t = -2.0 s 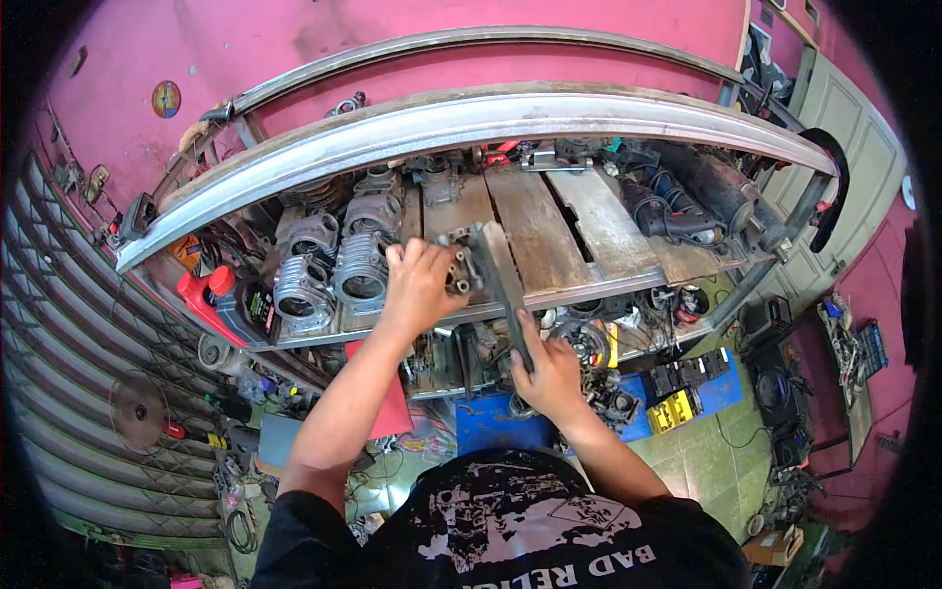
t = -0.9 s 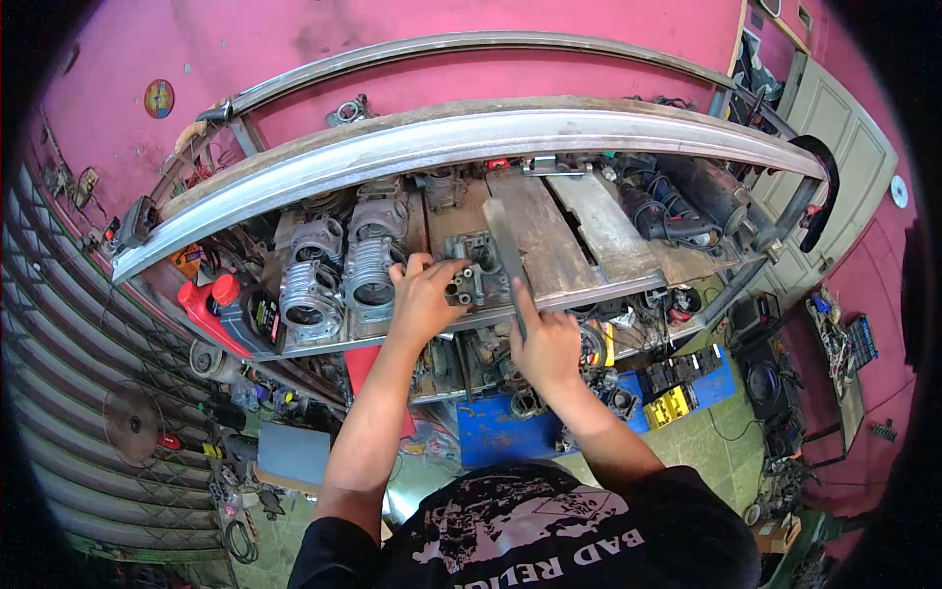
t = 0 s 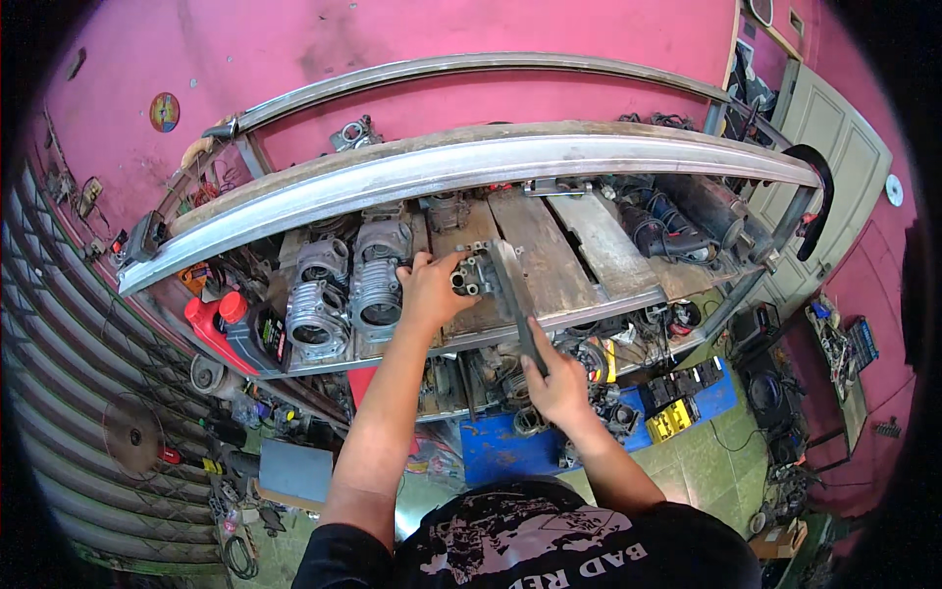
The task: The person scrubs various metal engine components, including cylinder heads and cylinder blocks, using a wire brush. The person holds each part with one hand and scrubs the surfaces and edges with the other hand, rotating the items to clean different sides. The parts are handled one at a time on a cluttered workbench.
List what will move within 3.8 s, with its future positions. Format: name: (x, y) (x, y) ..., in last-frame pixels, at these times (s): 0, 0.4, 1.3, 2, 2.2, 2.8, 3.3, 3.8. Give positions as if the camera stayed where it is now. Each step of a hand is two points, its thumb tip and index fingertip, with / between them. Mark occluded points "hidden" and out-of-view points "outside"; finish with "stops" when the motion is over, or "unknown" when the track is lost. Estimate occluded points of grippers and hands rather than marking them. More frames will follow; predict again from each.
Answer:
wire brush: (517, 302) (494, 286) (506, 266) (553, 332) (591, 326) (586, 307) (530, 254) (532, 261)
grey metal cylinder head: (480, 271) (483, 268) (485, 272) (483, 265) (492, 260) (504, 265) (512, 283) (511, 281)
left hand: (474, 300)/(463, 255) (475, 296)/(460, 250) (476, 300)/(466, 254) (469, 296)/(459, 251) (493, 293)/(474, 245) (486, 297)/(470, 252) (495, 315)/(495, 265) (495, 301)/(504, 254)
right hand: (522, 358)/(533, 312) (490, 346)/(504, 299) (504, 326)/(518, 282) (560, 383)/(571, 345) (593, 376)/(603, 342) (598, 360)/(604, 324) (543, 321)/(553, 281) (538, 326)/(548, 288)

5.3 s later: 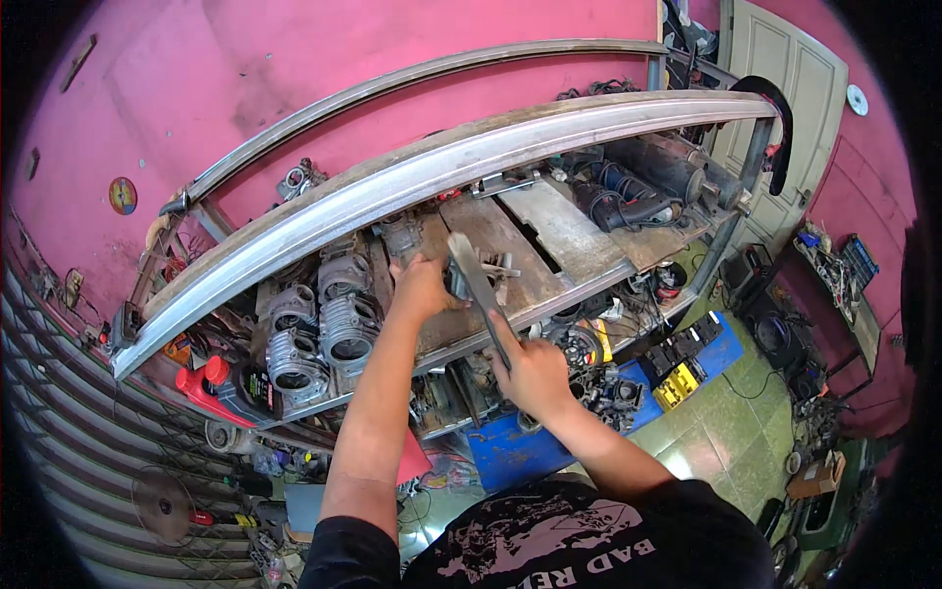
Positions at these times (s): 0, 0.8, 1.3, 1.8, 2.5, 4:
wire brush: (480, 292) (531, 286) (510, 316) (510, 335) (585, 324) (509, 284)
grey metal cylinder head: (480, 277) (484, 275) (483, 274) (486, 273) (465, 274) (460, 302)
left hand: (465, 312)/(447, 260) (475, 307)/(450, 266) (475, 305)/(452, 265) (478, 299)/(454, 252) (467, 306)/(454, 262) (466, 330)/(439, 286)
right hand: (497, 358)/(496, 309) (508, 340)/(537, 307) (475, 350)/(520, 321) (490, 383)/(526, 343) (590, 371)/(600, 334) (530, 341)/(537, 289)

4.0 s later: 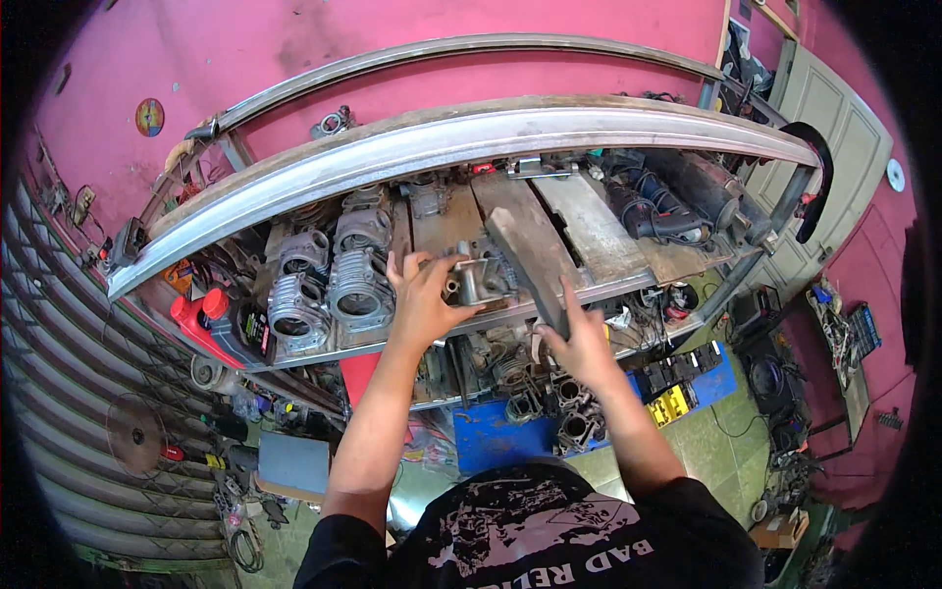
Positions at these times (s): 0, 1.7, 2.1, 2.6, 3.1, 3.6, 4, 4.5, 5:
wire brush: (530, 268) (515, 260) (498, 255) (476, 255) (487, 243) (578, 353) (573, 335) (511, 285) (506, 289)
grey metal cylinder head: (477, 277) (461, 271) (460, 262) (457, 259) (455, 260) (459, 246) (446, 262) (465, 257) (475, 257)
left hand: (478, 307)/(459, 257) (448, 313)/(433, 264) (446, 300)/(426, 251) (445, 295)/(416, 246) (446, 293)/(426, 248) (469, 270)/(451, 207) (464, 255)/(446, 219) (459, 285)/(448, 229) (469, 283)/(459, 234)
right hand: (540, 329)/(557, 278) (568, 262)/(559, 239) (556, 267)/(557, 248) (529, 281)/(537, 265) (516, 294)/(537, 290) (589, 396)/(601, 392) (580, 376)/(588, 384) (529, 339)/(544, 325) (501, 339)/(519, 330)

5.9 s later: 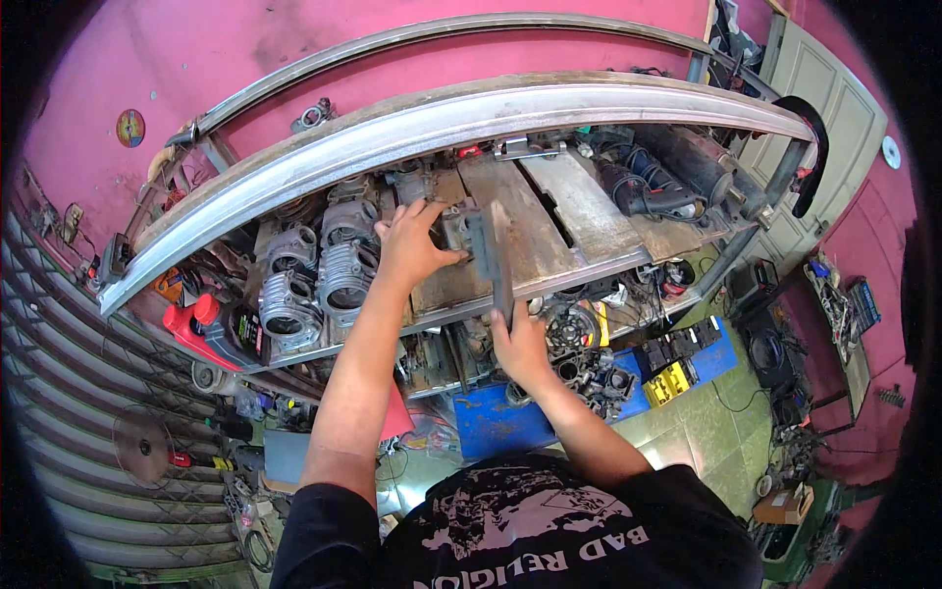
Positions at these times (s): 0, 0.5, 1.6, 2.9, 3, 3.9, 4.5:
wire brush: (499, 262) (509, 270) (494, 262) (407, 253) (435, 228) (421, 271) (428, 268)
grey metal cylinder head: (467, 233) (466, 229) (451, 257) (428, 252) (429, 251) (439, 249) (444, 247)
left hand: (457, 259)/(442, 207) (457, 256)/(441, 206) (438, 234)/(423, 238) (446, 272)/(391, 266) (449, 270)/(394, 263) (454, 285)/(398, 259) (454, 289)/(407, 258)
right hand: (492, 303)/(508, 295) (508, 313)/(529, 306) (500, 315)/(519, 301) (456, 267)/(476, 249) (463, 256)/(486, 242) (477, 295)/(493, 267) (481, 290)/(498, 271)

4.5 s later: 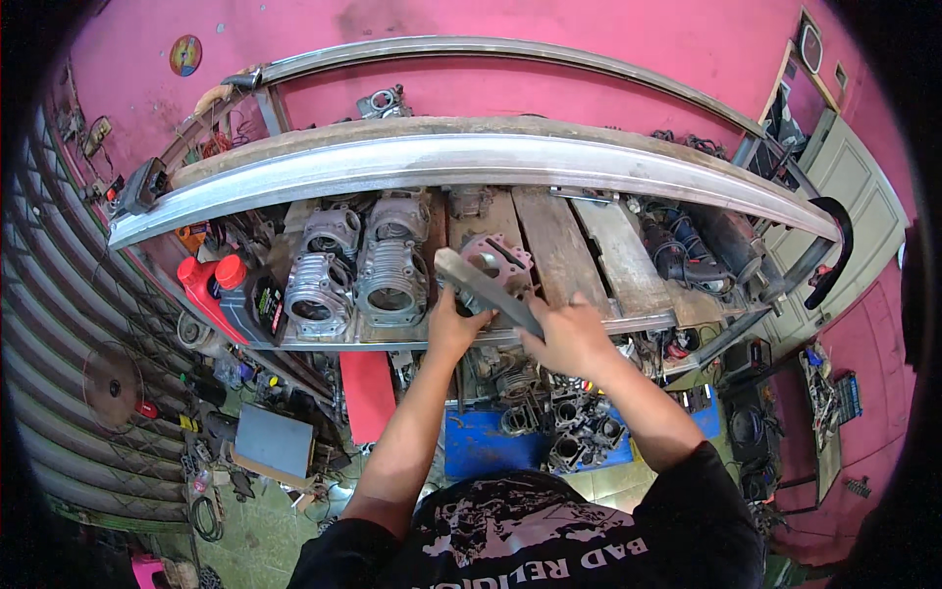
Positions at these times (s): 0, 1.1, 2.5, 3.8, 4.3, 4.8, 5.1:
wire brush: (487, 289) (587, 254) (577, 282) stops
grey metal cylinder head: (492, 268) (488, 270) (515, 258) (491, 281) (490, 278) (479, 253) (479, 241)
left hand: (493, 312)/(450, 270) (496, 308)/(448, 266) (495, 281)/(489, 266) (464, 314)/(474, 285) (469, 317)/(468, 264) (459, 267)/(456, 236) (463, 260)/(453, 227)
right hand: (527, 321)/(544, 305) (593, 282)/(608, 273) (540, 248)/(484, 222) (514, 316)/(515, 276) (512, 306)/(507, 264) (507, 270)/(499, 235) (504, 258)/(497, 228)

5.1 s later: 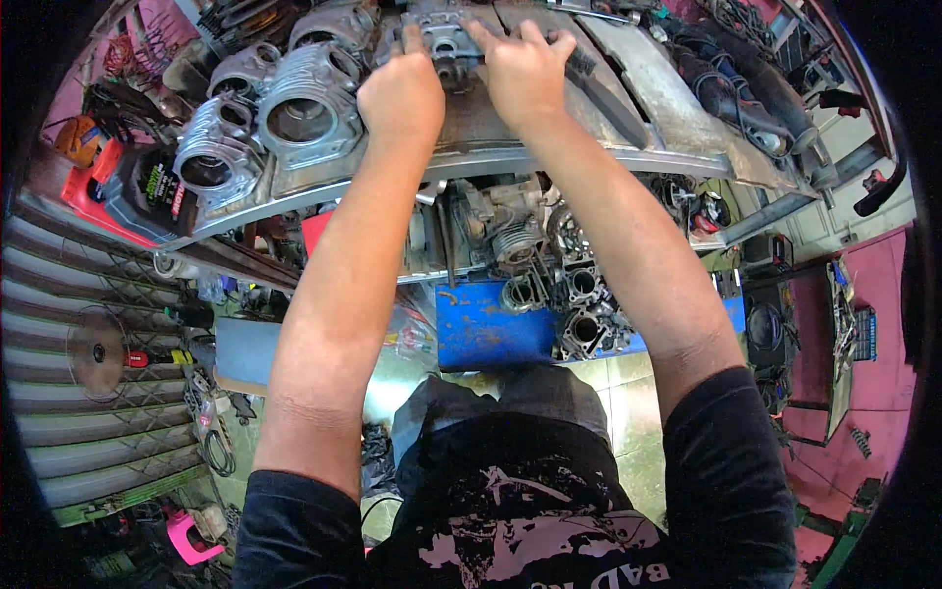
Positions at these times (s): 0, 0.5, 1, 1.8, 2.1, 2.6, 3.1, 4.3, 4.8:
dark metal cylinder block: (584, 331) (584, 331) (584, 331) (584, 331) (584, 331) (584, 331) (579, 332) (477, 190) (437, 87)
left hand: (424, 67)/(405, 27) (410, 57)/(398, 13) (419, 54)/(401, 13) (453, 89)/(440, 53) (444, 367)/(438, 352) (500, 381)/(494, 365) (583, 366)/(573, 345) (442, 280)/(467, 247) (400, 141)/(423, 81)
right hand: (486, 64)/(471, 24) (485, 35)/(465, 12) (474, 48)/(464, 11) (492, 86)/(477, 54) (568, 359)/(569, 343) (584, 378)/(587, 363) (590, 341)/(580, 336) (513, 261)/(502, 250) (464, 125)/(459, 92)

